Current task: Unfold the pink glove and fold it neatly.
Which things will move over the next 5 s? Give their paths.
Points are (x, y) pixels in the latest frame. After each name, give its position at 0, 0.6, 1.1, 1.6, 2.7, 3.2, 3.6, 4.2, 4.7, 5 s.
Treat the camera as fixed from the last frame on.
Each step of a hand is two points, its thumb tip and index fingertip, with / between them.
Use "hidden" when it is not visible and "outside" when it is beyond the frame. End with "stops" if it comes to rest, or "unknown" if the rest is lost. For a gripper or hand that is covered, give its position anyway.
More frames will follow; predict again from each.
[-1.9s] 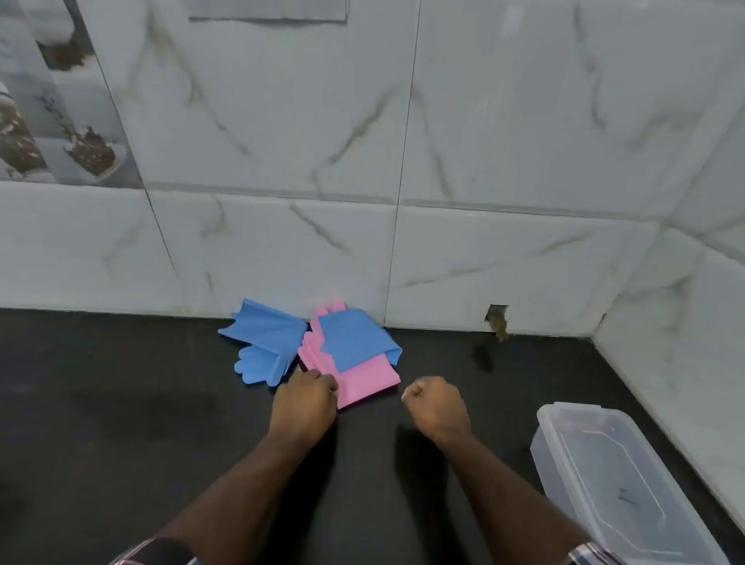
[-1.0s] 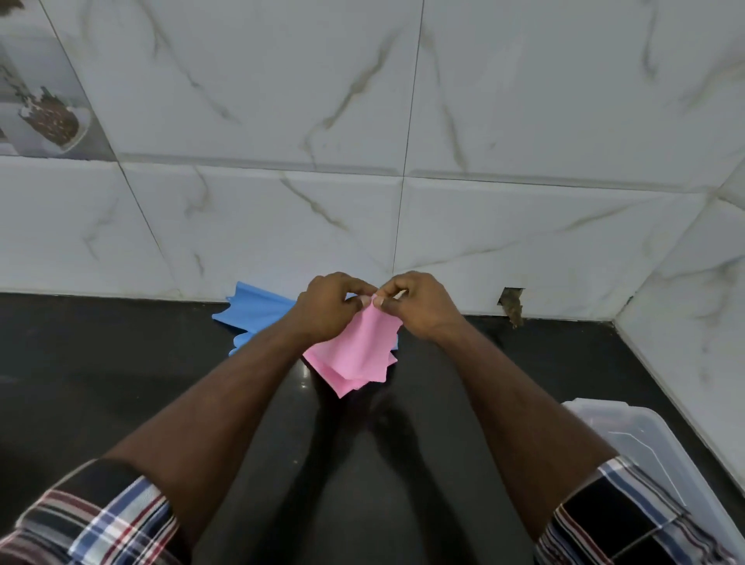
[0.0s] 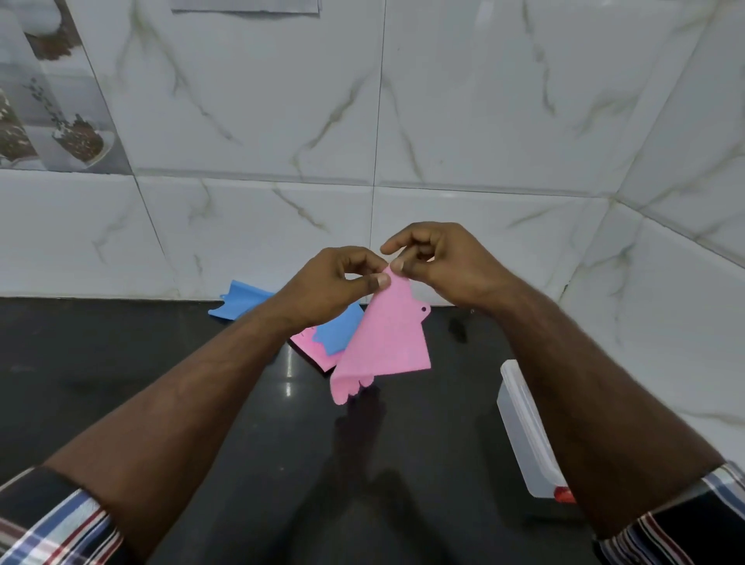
pink silicone glove: (384, 341) (393, 358) (366, 385) (347, 364) (352, 448) (369, 456) (373, 461) (362, 467) stops
left hand: (385, 278)/(388, 278) (368, 280)/(368, 278) (407, 315)/(413, 311) (297, 388)/(305, 376) (248, 454)/(247, 443) (305, 500)/(310, 489) (311, 507)/(313, 511) (334, 475)/(329, 444) (322, 399)/(324, 398) (322, 363)/(311, 381)
right hand: (394, 265)/(387, 254) (424, 281)/(423, 282) (401, 291)/(399, 300) (349, 281)/(341, 267) (437, 462)/(432, 460) (452, 497)/(444, 480) (470, 497)/(458, 483) (376, 466)/(376, 444) (378, 408)/(375, 401) (366, 378)/(365, 376)

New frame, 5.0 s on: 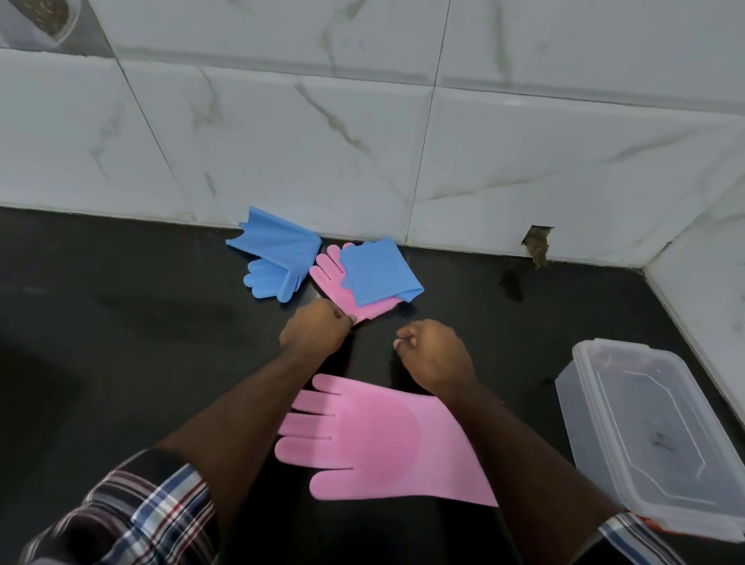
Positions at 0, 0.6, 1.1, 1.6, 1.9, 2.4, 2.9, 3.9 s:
pink silicone glove: (343, 294) (357, 290) (363, 291) (407, 310) (413, 336) (400, 332) (400, 345) (403, 364)
folded blue silicone glove: (380, 273) (380, 273) (380, 273) (380, 273) (380, 273) (397, 263) (391, 270) (391, 270)
left hand: (350, 318)/(337, 337) (350, 305)/(346, 317) (344, 299)/(351, 307) (332, 295)/(324, 316) (348, 300)/(352, 309) (358, 276)/(374, 260) (353, 284)/(356, 281) (346, 330)/(347, 328)
right hand: (401, 341)/(400, 337) (408, 303)/(415, 290) (396, 283)/(393, 290) (424, 272)/(431, 270) (456, 297)/(453, 301) (412, 304)/(420, 295) (464, 318)/(455, 307) (479, 355)/(476, 354)

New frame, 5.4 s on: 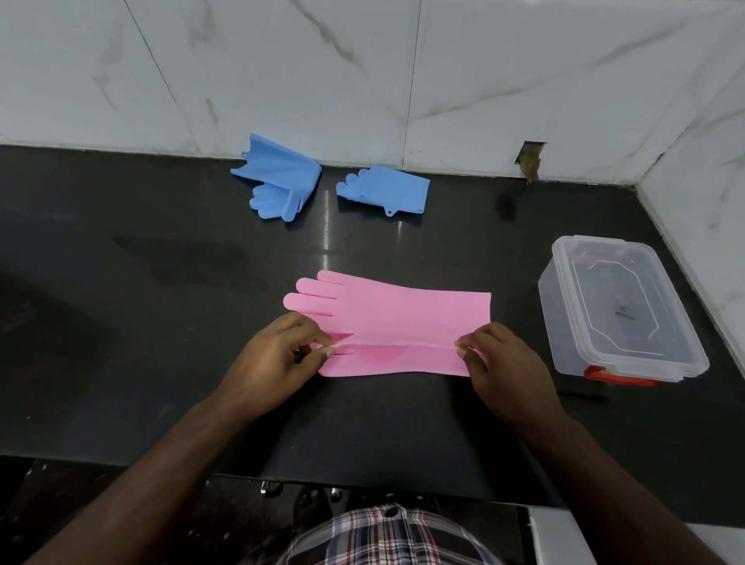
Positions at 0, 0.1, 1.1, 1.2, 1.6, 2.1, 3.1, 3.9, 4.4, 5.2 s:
pink silicone glove: (392, 317) (392, 318) (389, 296) (389, 296) (388, 299) (389, 306) (388, 306) (385, 308) (384, 308) (397, 310)
left hand: (329, 352)/(332, 349) (328, 354)/(333, 350) (327, 334)/(326, 316) (326, 331)/(326, 320) (319, 328)/(324, 321) (290, 306)/(284, 291) (288, 301)/(286, 303) (293, 312)/(289, 300) (281, 296)/(291, 303) (379, 306)/(363, 265)
right hand: (462, 351)/(458, 343) (464, 352)/(460, 343) (451, 331)/(445, 317) (454, 335)/(448, 324) (466, 335)/(462, 325) (483, 311)/(491, 297) (482, 281)/(491, 278) (444, 340)/(427, 339) (428, 349)/(415, 344) (402, 308)/(406, 280)

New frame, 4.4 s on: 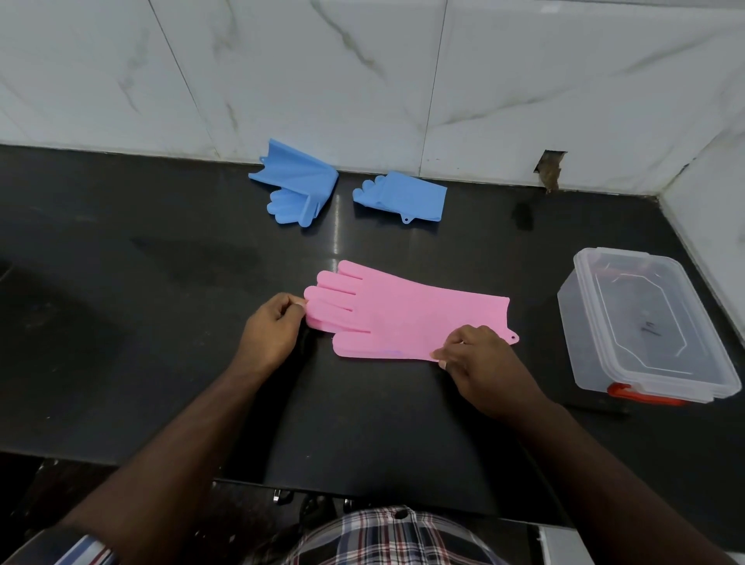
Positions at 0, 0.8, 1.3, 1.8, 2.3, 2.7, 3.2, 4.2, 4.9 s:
pink silicone glove: (404, 318) (417, 321) (417, 321) (417, 321) (417, 321) (417, 321) (420, 321) (391, 322) (389, 331)
left hand: (298, 303)/(308, 309) (396, 315)/(380, 273) (397, 315)/(379, 274) (414, 329)/(401, 275) (417, 342)/(407, 280) (418, 344)/(407, 280) (419, 349)/(405, 278) (413, 307)/(403, 266) (447, 258)/(435, 268)
right hand: (446, 360)/(432, 355) (419, 317)/(423, 289) (456, 319)/(462, 290) (502, 305)/(512, 300) (492, 324)/(509, 281) (496, 356)/(492, 297) (500, 360)/(503, 291) (438, 312)/(440, 228) (430, 314)/(432, 229)

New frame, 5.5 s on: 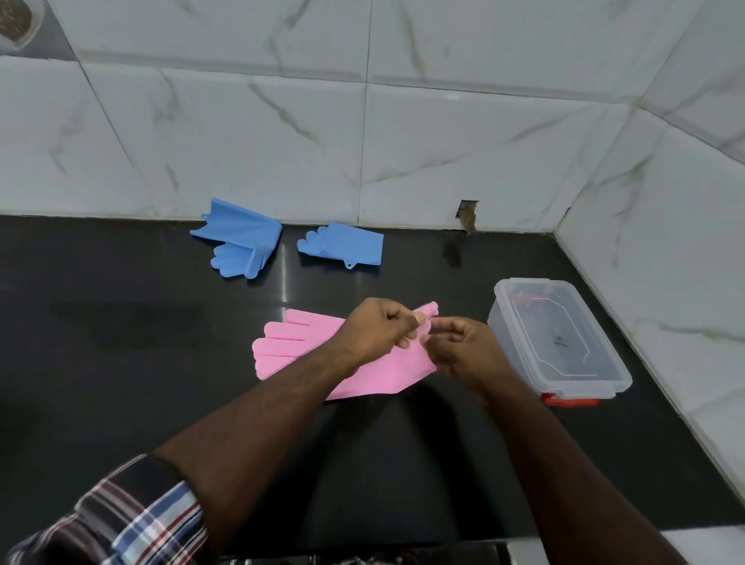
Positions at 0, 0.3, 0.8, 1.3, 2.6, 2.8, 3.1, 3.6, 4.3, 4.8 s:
pink silicone glove: (367, 384) hidden hidden hidden hidden hidden (375, 383) (359, 382) (316, 389) (307, 391)
pink silicone glove: (367, 373) (352, 341) (356, 341) (355, 341) (355, 341) (348, 336) (375, 370) (359, 367) (310, 345) (299, 346)
left hand: (417, 317)/(416, 328) (403, 359)/(406, 346) (394, 384)/(392, 385) (404, 383)/(393, 387) (406, 386)/(392, 382) (404, 356)/(402, 363) (421, 313)/(416, 328) (395, 315)/(391, 321) (261, 330)/(264, 341) (247, 333)/(247, 350)
right hand: (426, 341)/(424, 327) (455, 375)/(453, 367) (449, 387)/(446, 381) (456, 372)/(455, 368) (447, 347)/(461, 336) (439, 337)/(452, 326) (421, 314)/(432, 307) (407, 330)/(410, 306) (356, 348)/(358, 342) (334, 353)/(345, 338)

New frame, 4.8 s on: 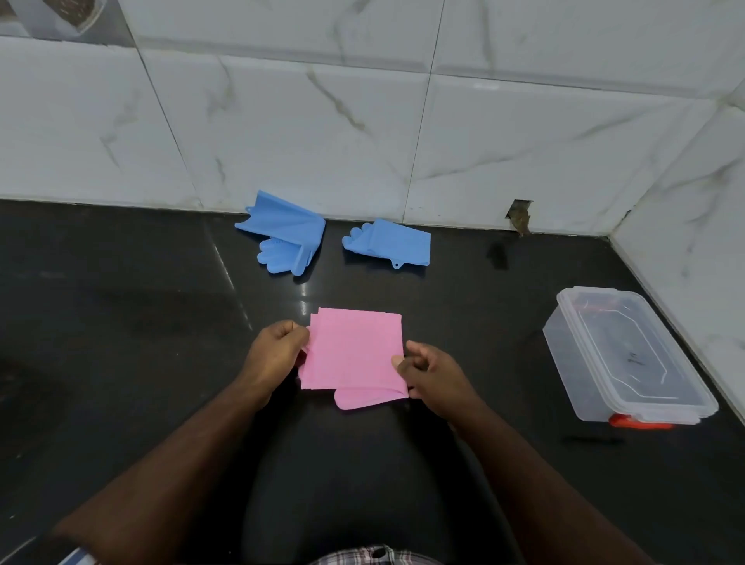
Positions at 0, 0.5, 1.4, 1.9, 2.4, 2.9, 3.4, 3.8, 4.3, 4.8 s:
pink silicone glove: (363, 397) (360, 398) (348, 405) (350, 401) (352, 401) (345, 400) (341, 397) (350, 402) (378, 374) (396, 348)
pink silicone glove: (355, 351) (345, 353) (350, 359) (353, 363) (354, 362) (337, 357) (332, 354) (347, 363) (375, 361) (389, 350)
left hand: (303, 335)/(303, 352) (284, 337)/(288, 346) (295, 320)/(295, 332) (298, 322)/(299, 333) (304, 324)/(304, 332) (303, 332)/(305, 339) (312, 333)/(305, 346) (301, 331)/(300, 353) (327, 318)/(330, 339) (337, 337)/(354, 338)
right hand: (393, 359)/(400, 344) (385, 340)/(385, 342) (406, 357)/(398, 353) (407, 353)/(398, 349) (391, 343)/(414, 354) (346, 365)/(343, 334) (339, 359)/(336, 333) (375, 341)/(389, 314) (382, 339)/(384, 331) (378, 402)/(371, 369)

